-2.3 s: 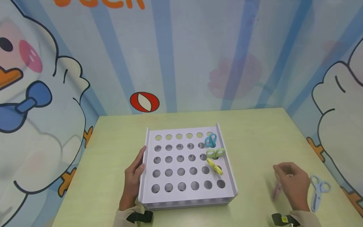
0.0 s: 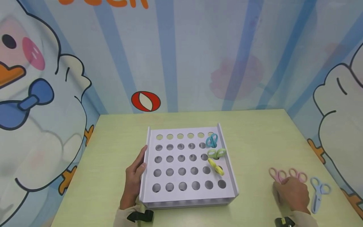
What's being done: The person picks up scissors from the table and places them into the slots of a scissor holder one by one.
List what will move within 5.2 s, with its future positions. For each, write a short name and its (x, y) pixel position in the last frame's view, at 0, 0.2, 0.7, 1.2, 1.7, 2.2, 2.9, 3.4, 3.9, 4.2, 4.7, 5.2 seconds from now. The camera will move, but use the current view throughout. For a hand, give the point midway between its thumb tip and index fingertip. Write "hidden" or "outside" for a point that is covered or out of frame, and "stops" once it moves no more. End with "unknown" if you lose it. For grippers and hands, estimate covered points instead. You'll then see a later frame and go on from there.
pink scissors: (280, 182) (279, 183) (279, 182) (277, 180) (271, 175) (270, 167) (269, 156) (267, 153) (261, 148) (259, 148) (252, 150) (246, 154)
right hand: (271, 179) (271, 179) (271, 178) (270, 174) (263, 170) (261, 165) (260, 156) (257, 153) (252, 149) (249, 149) (244, 151) (236, 153)

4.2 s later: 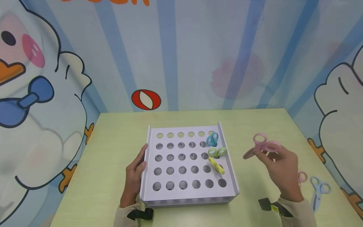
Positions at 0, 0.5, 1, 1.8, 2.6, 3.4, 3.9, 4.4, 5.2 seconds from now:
pink scissors: (260, 147) (252, 149) (246, 153) (212, 175) (200, 184) stops
right hand: (250, 148) (244, 150) (237, 152) (206, 174) (195, 180) (200, 178) (221, 173) (239, 168) (260, 165)

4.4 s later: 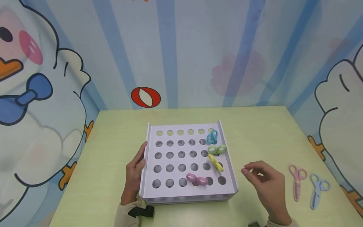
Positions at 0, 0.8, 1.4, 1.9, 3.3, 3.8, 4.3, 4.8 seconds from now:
pink scissors: (297, 181) (297, 181) (297, 181) (297, 180) (296, 179) (296, 179) (295, 174) (286, 161)
right hand: (239, 166) (260, 162) (280, 169) (288, 177) (288, 177) (288, 177) (286, 172) (275, 160)

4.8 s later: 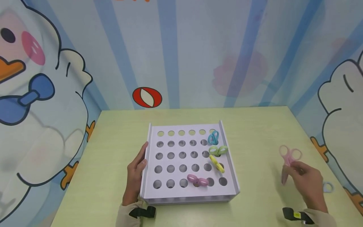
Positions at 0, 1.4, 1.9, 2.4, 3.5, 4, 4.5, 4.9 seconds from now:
pink scissors: (288, 163) (241, 143) (224, 148) (208, 159) (196, 167) stops
right hand: (277, 162) (233, 145) (216, 151) (202, 159) (197, 159) (201, 157) (212, 154) (225, 151)

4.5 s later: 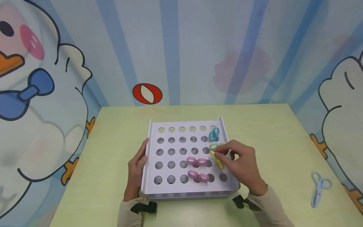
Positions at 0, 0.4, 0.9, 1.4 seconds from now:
right hand: (212, 150) (226, 147) (242, 148) (257, 149)

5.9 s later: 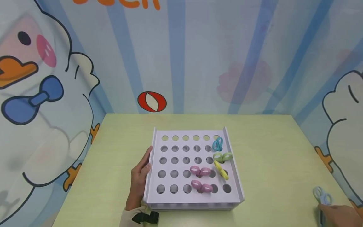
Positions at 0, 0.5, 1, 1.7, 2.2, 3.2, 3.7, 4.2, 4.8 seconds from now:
light blue scissors: hidden hidden hidden (313, 190) (313, 187) (305, 179) (298, 176) (294, 171) (281, 163)

